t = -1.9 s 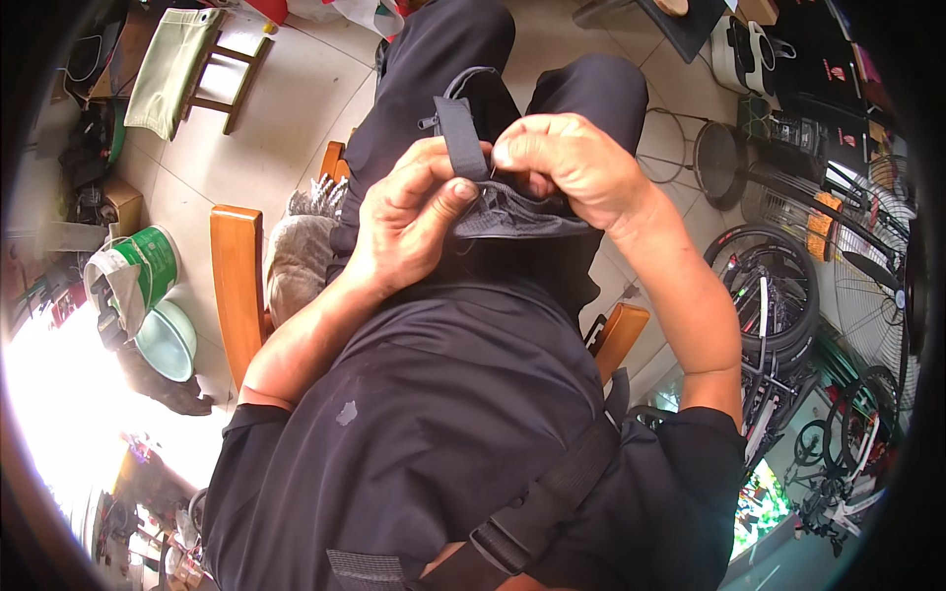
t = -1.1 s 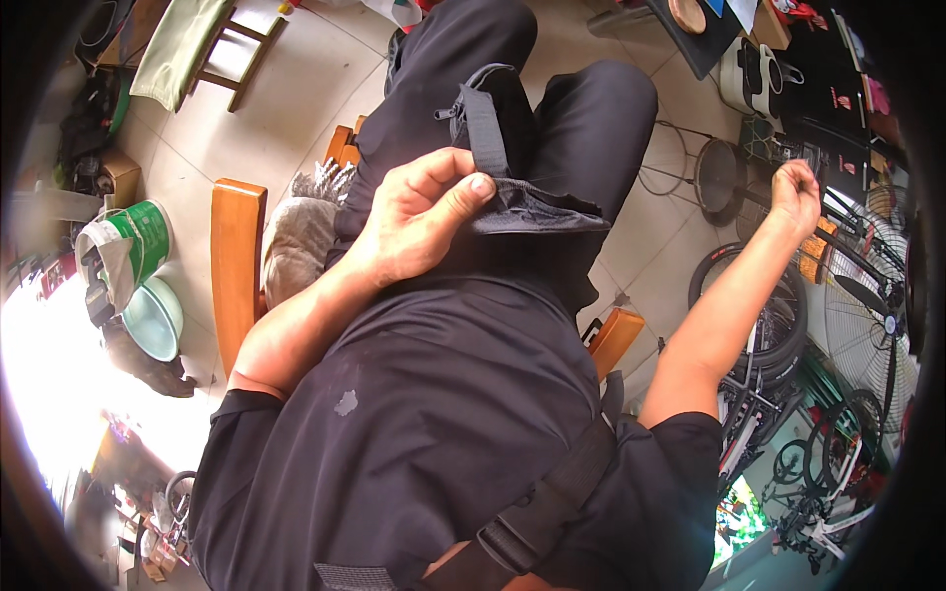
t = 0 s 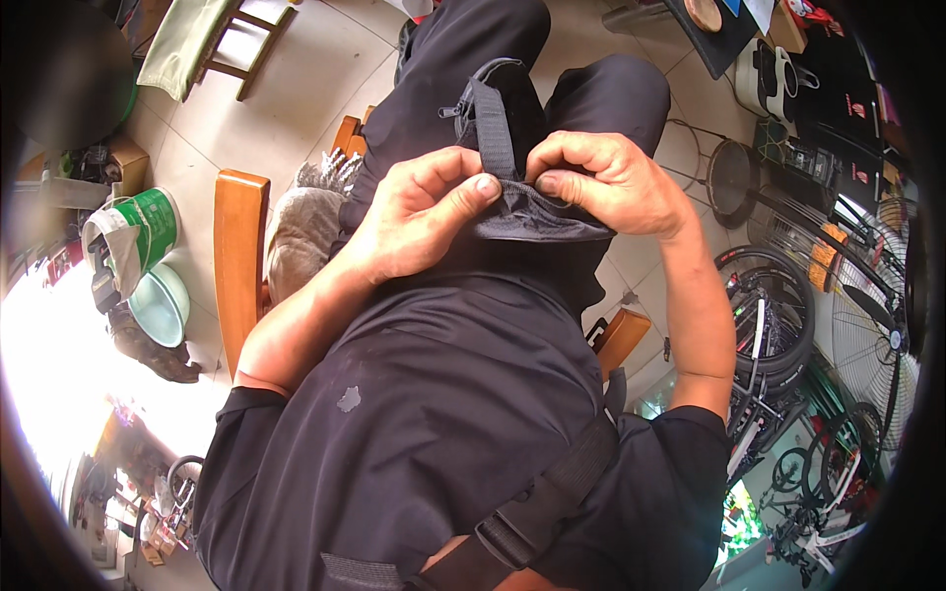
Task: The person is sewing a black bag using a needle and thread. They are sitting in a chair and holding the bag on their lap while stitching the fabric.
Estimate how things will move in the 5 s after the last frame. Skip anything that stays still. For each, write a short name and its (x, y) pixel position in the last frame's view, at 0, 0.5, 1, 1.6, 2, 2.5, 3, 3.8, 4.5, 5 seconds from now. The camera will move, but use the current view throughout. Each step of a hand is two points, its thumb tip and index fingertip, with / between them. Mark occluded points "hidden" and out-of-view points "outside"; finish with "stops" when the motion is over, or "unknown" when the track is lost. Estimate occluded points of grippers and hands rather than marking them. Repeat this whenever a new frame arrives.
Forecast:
sewing needle with black thread: (529, 180) (526, 184) (528, 183) (527, 184) (524, 192) (500, 201) (493, 213) (488, 211) (534, 190) (871, 236)
left hand: (491, 184)/(502, 186) (495, 180)/(499, 192) (495, 181)/(505, 187) (493, 181)/(505, 186) (500, 186)/(504, 194) (481, 192)/(489, 190) (477, 210)/(490, 196) (485, 193)/(494, 191) (523, 182)/(529, 184) (521, 172)/(524, 178)
right hand: (542, 182)/(529, 180) (538, 190)/(526, 187) (542, 183)/(530, 181) (540, 187)/(527, 184) (535, 194)/(521, 192) (526, 195)/(516, 184) (525, 210)/(525, 200) (511, 178)/(500, 186) (559, 197)/(558, 181) unknown

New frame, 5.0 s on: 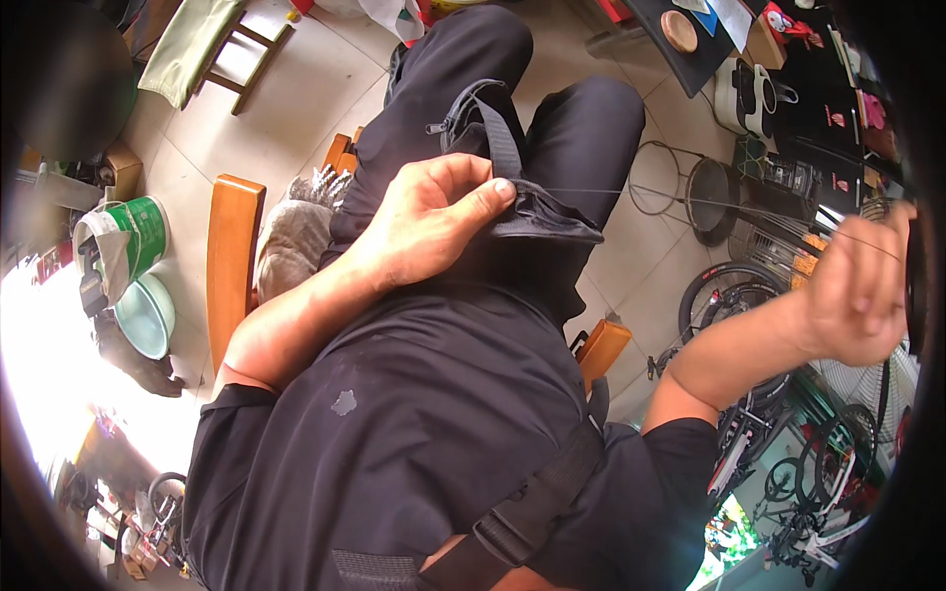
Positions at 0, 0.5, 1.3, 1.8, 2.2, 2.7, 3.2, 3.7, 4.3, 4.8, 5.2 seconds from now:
small black zippered bag: (517, 174) (506, 156) (494, 166) (498, 166) (497, 166) (494, 162) (498, 157) (513, 170) (513, 178) (521, 185) (528, 198)
sewing needle with black thread: (843, 229) (894, 244) (513, 168) (504, 182) (504, 177) (506, 176) (502, 179) hidden hidden (517, 215) (526, 222)
left hand: (507, 186)/(509, 193) (485, 168)/(474, 160) (474, 174)/(472, 165) (470, 182)/(465, 177) (477, 184)/(467, 174) (489, 191)/(476, 180) (485, 174)/(475, 166) (500, 197)/(496, 181) (493, 218)/(488, 197) (502, 231)/(488, 220) (499, 243)/(494, 222)

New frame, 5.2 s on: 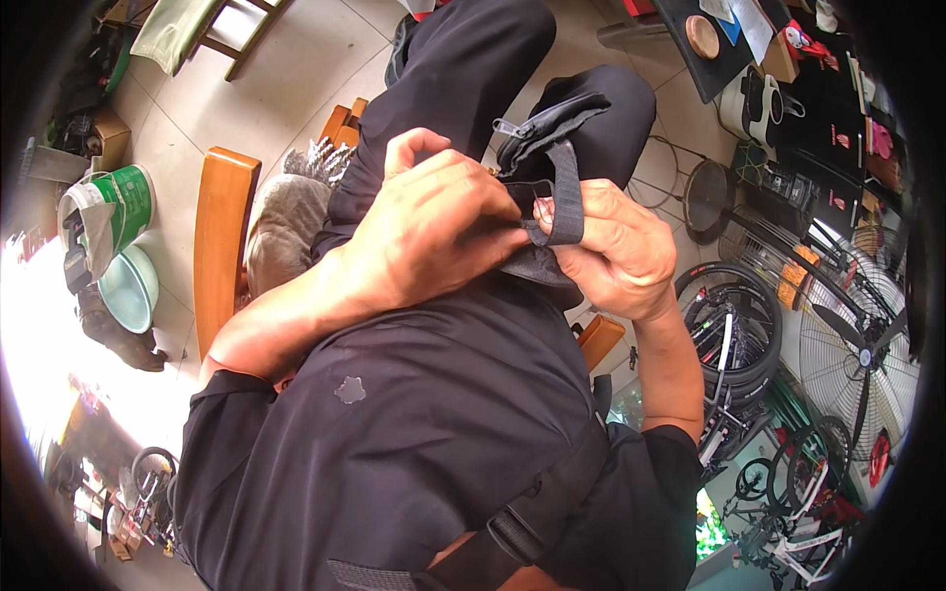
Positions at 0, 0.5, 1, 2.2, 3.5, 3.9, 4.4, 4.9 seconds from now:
small black zippered bag: (541, 192) (549, 205) (551, 203) (543, 201) (523, 192) (503, 179) (494, 178) (492, 175)
sewing needle with black thread: (537, 217) (550, 229) (557, 226) (553, 261) (516, 226) (487, 221) (471, 212) (470, 210)
left hand: (506, 236)/(505, 216) (504, 249)/(516, 235) (511, 256)/(527, 244) (517, 255)/(525, 234) (481, 228)/(496, 222) (474, 225)/(476, 213) (458, 218)/(458, 208) (456, 215)/(453, 208)
right hand: (555, 242)/(550, 221) (553, 256)/(560, 238) (560, 255)/(568, 238) (564, 255)/(578, 246) (554, 180)/(534, 163) (525, 198)/(519, 184) (545, 174)/(559, 167) (546, 173)/(568, 165)

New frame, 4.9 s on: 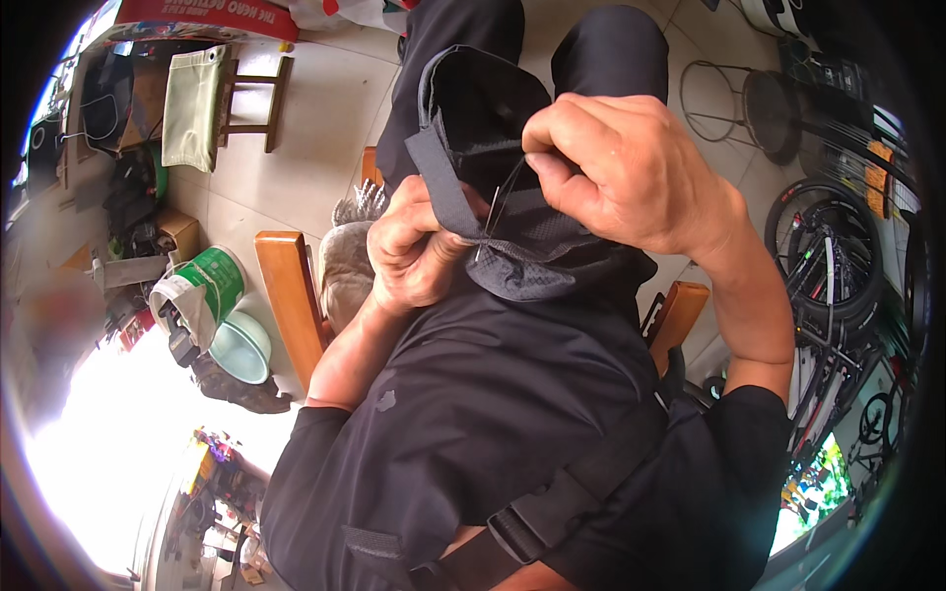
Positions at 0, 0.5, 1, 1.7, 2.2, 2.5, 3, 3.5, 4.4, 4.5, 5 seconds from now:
small black zippered bag: (500, 180) (498, 182) (501, 175) (507, 180) (521, 183) stops
sewing needle with black thread: (489, 222) (491, 231) (481, 209) (518, 226) (573, 58) (762, 27) (817, 96) (527, 178) hidden hidden hidden
left hand: (477, 231)/(473, 225) (481, 240)/(475, 233) (478, 213)/(473, 205) (500, 230)/(507, 222) (499, 232)/(496, 217) (506, 228)/(500, 214) (511, 238)/(496, 233) (518, 231)/(499, 225) (508, 230)/(499, 220) (503, 227)/(498, 217) (502, 220)/(501, 214)
right hand: (546, 162)/(558, 149) (531, 164)/(544, 152) (649, 297)/(651, 294) (539, 202)/(541, 207) (622, 35)/(611, 57) (791, 25)/(797, 30) (827, 84)/(830, 86) (526, 184)/(525, 190) (532, 199)/(522, 202) (548, 194)/(527, 196) (549, 205)/(526, 198)

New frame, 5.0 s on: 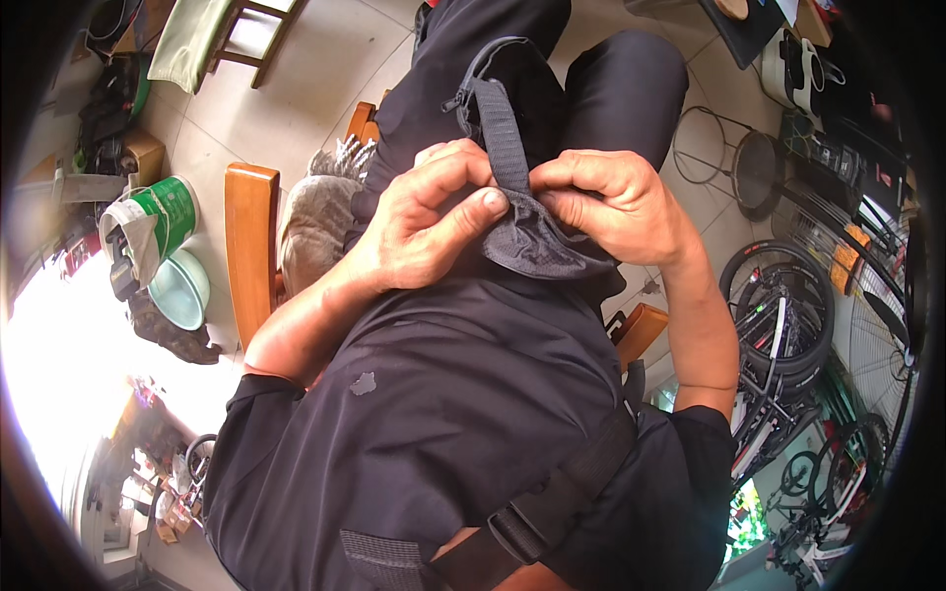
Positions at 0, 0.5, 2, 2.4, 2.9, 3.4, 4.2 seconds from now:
small black zippered bag: (529, 177) (530, 176) (529, 179) (527, 180) (540, 177) (544, 179) (552, 154)
left hand: (499, 204)/(498, 198) (501, 205)/(496, 200) (507, 206)/(495, 208) (502, 196)/(490, 202) (512, 204)/(511, 203) (526, 201)/(516, 199) (551, 181)/(541, 179)
right hand: (549, 201)/(527, 188) (550, 200)/(531, 190) (542, 201)/(530, 190) (537, 193)/(532, 180) (553, 176)/(545, 180) (568, 171)/(555, 182) (583, 195)/(585, 175)

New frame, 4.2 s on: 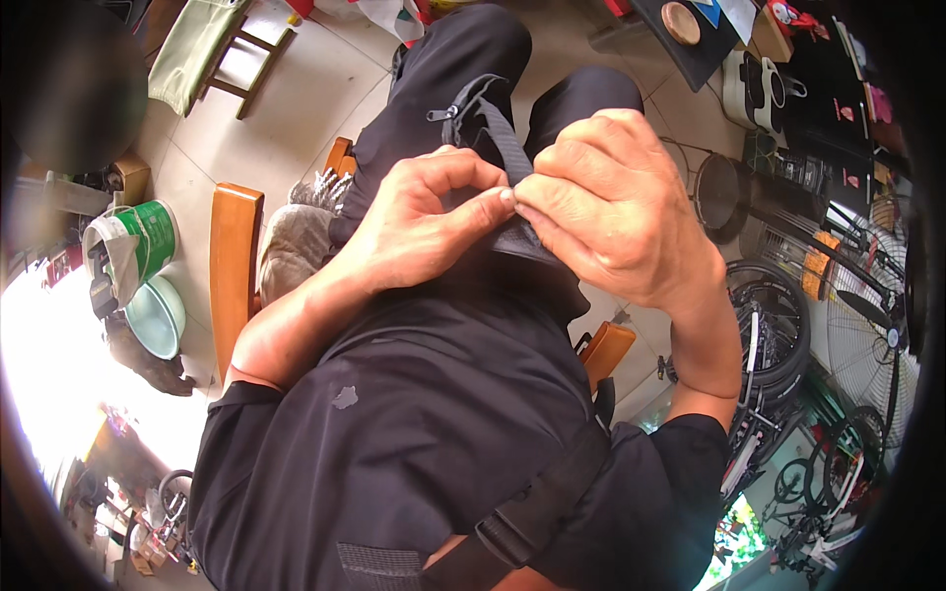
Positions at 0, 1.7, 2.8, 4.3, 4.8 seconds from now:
small black zippered bag: (511, 177) (509, 180) (489, 184) (487, 155) (491, 166)
left hand: (510, 201)/(502, 201) (491, 195)/(490, 189) (486, 215)/(478, 203) (463, 205)/(458, 195) (477, 198)/(473, 183)
right hand: (539, 210)/(538, 189) (890, 189)/(881, 151) (538, 232)/(545, 215) (502, 227)/(499, 202) (514, 232)/(542, 232)

